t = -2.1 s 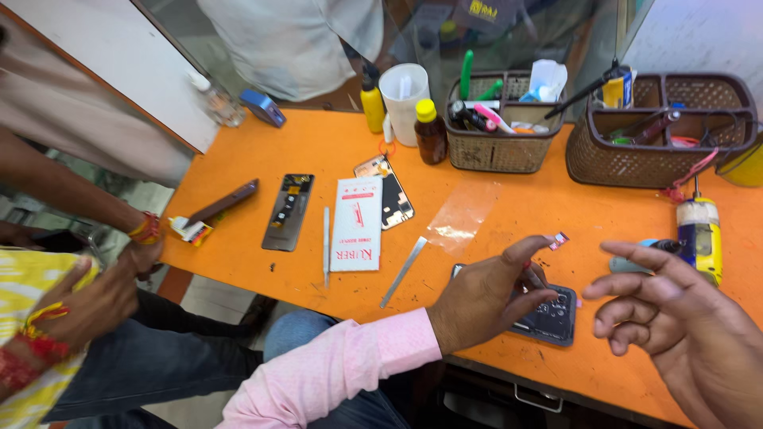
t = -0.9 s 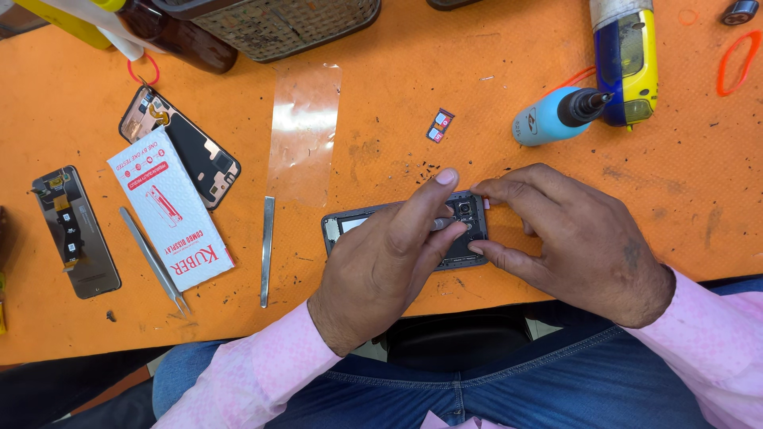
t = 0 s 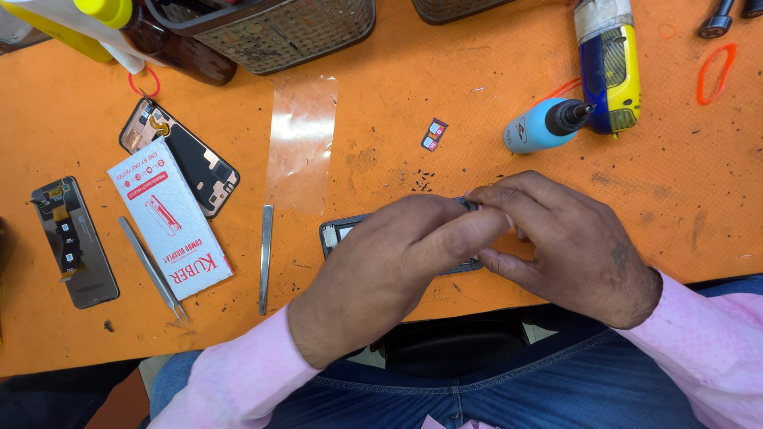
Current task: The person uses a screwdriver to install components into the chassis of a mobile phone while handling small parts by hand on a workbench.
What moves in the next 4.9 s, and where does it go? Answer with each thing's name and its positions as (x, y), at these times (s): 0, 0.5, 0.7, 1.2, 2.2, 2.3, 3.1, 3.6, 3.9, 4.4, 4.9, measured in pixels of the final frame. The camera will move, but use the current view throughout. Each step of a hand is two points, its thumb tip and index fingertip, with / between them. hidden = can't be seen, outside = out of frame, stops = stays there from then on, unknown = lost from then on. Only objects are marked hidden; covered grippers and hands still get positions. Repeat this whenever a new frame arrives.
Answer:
small grey precision screwdriver with red cap: hidden hidden hidden hidden hidden hidden (371, 176) (374, 180) (375, 181) (386, 192) (368, 208)
left hand: (459, 259)/(498, 220) (472, 250)/(506, 202) (467, 262)/(512, 225) (462, 246)/(503, 200) (469, 267)/(515, 227) (471, 262)/(505, 219) (399, 191)/(356, 130) (401, 195)/(362, 135) (402, 194)/(363, 136) (413, 206)/(375, 145) (404, 219)/(355, 169)
right hand: (477, 258)/(476, 195) (479, 258)/(485, 206) (492, 264)/(484, 200) (479, 260)/(489, 204) (490, 264)/(483, 202) (486, 263)/(484, 206) (479, 266)/(479, 203) (479, 264)/(483, 206) (482, 263)/(484, 206) (484, 266)/(482, 202) (453, 256)/(456, 213)

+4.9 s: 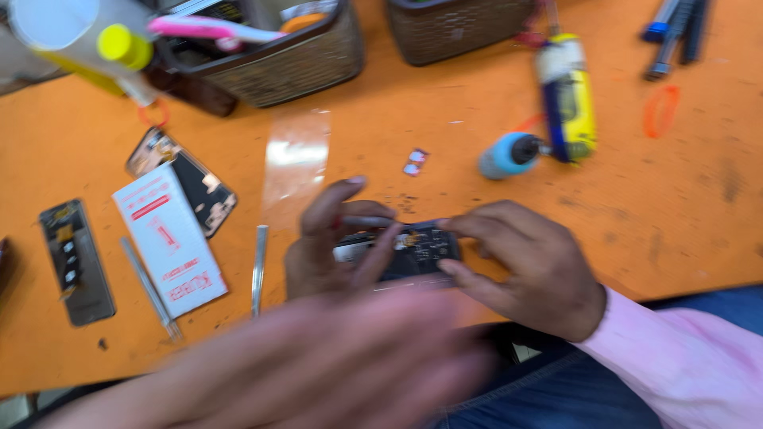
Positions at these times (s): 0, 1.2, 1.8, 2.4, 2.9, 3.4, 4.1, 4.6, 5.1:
small grey precision screwdriver with red cap: (364, 220) (332, 219) (390, 228) hidden hidden hidden hidden hidden (367, 195)
left hand: (399, 230)/(351, 183) (364, 225)/(316, 181) (408, 239)/(384, 196) (411, 249)/(414, 208) (426, 240)/(449, 201) (431, 263)/(439, 206) (431, 241)/(448, 191) (417, 251)/(440, 206) (392, 208)/(361, 157)
right hand: (446, 267)/(449, 226) (424, 241)/(420, 202) (462, 267)/(464, 215) (461, 269)/(462, 217) stops

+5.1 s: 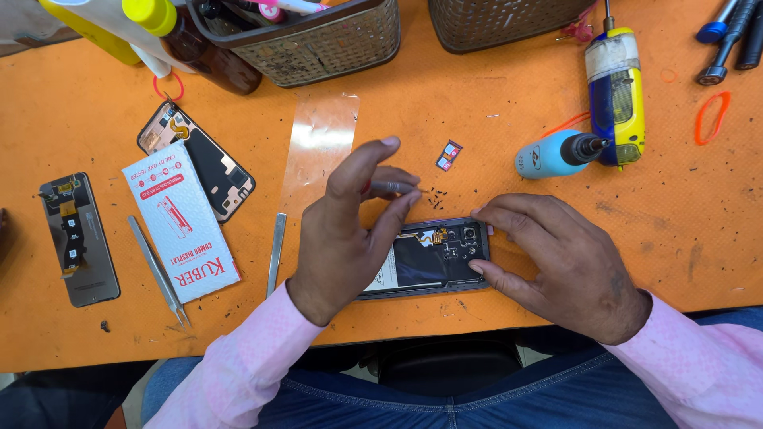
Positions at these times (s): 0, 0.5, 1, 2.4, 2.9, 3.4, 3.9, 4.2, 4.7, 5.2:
small grey precision screwdriver with red cap: (392, 187) (399, 178) (379, 221) (397, 266) (421, 285) (454, 310) (454, 313) (456, 314) (454, 311) (452, 308)
left hand: (414, 200)/(390, 147) (421, 192)/(397, 134) (418, 235)/(367, 171) (425, 285)/(388, 222) (447, 297)/(454, 269) (450, 351)/(499, 342) (454, 339)/(499, 319) (457, 349)/(509, 330) (455, 329)/(501, 302) (459, 317)/(503, 319)

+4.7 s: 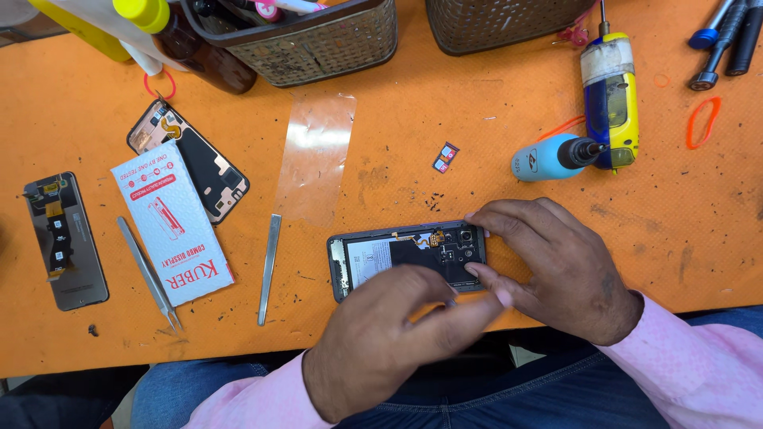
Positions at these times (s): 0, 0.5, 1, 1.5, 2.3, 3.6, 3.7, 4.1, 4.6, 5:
small grey precision screwdriver with red cap: (455, 313) (453, 311) (459, 320) (394, 205) (401, 204) (441, 249) (440, 251) (445, 254) (443, 249) (453, 233)
left hand: (456, 331)/(503, 305) (459, 318)/(506, 321) (462, 336)/(510, 343) (412, 219)/(377, 160) (424, 214)/(388, 159) (464, 259)/(430, 215) (463, 259)/(429, 215) (469, 262)/(436, 219) (468, 258)/(438, 210) (467, 243)/(451, 198)
right hand: (476, 272)/(476, 217) (475, 270)/(477, 216) (475, 269)/(477, 214) (475, 273)/(478, 216) (479, 273)/(481, 212) (484, 251)/(493, 234) (488, 249)/(495, 233) (484, 251)/(494, 235) (481, 251)/(489, 238) (479, 264)/(495, 211)

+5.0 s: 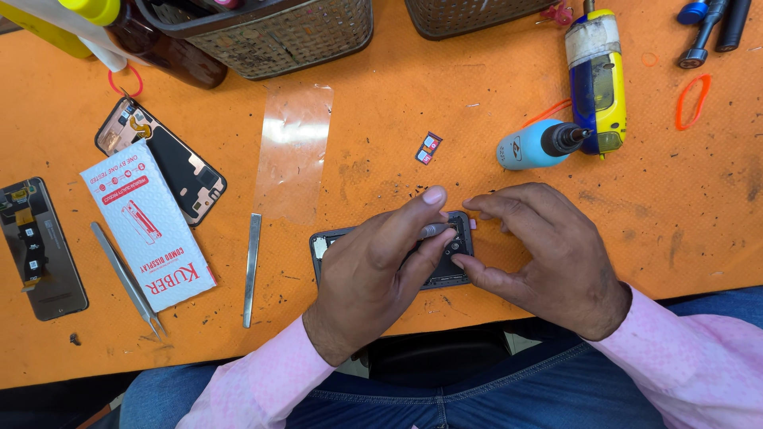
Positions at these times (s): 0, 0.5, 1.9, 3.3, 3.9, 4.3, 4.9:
left hand: (449, 238)/(427, 194) (454, 233)/(438, 188) (473, 233)/(511, 185) (469, 252)/(523, 193) (483, 250)/(516, 183) (463, 244)/(522, 178) (466, 260)/(515, 190)

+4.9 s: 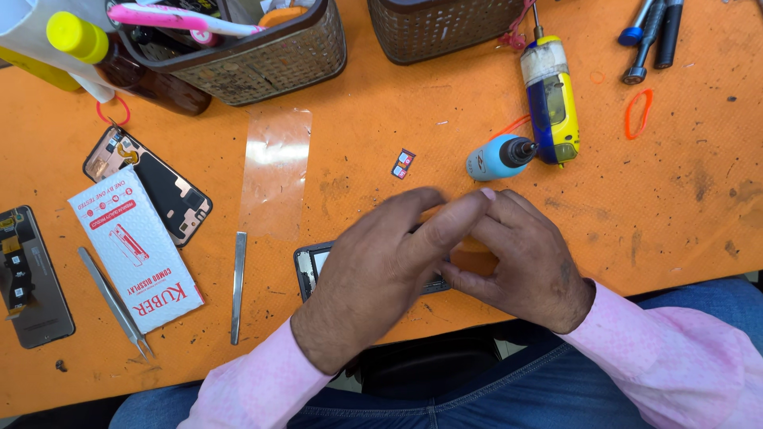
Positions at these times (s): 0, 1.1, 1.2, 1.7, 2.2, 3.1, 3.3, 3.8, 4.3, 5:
small grey precision screwdriver with red cap: hidden (363, 194) (364, 193) (356, 210) (386, 256) (394, 253) (408, 261) (455, 286) hidden hidden
left hand: (439, 266)/(474, 199) (387, 206)/(352, 150) (388, 205)/(353, 149) (389, 224)/(332, 160) (419, 274)/(368, 210) (428, 269)/(380, 208) (447, 285)/(438, 236) (454, 322)/(512, 295) (460, 293)/(512, 265) (455, 309)/(491, 277)
right hand: (440, 269)/(451, 221) (440, 270)/(446, 218) (439, 270)/(445, 218) (447, 301)/(438, 213) (451, 303)/(433, 215) (451, 302)/(435, 215) (452, 297)/(435, 218) (464, 293)/(436, 218) (461, 286)/(438, 216) (460, 296)/(433, 220)

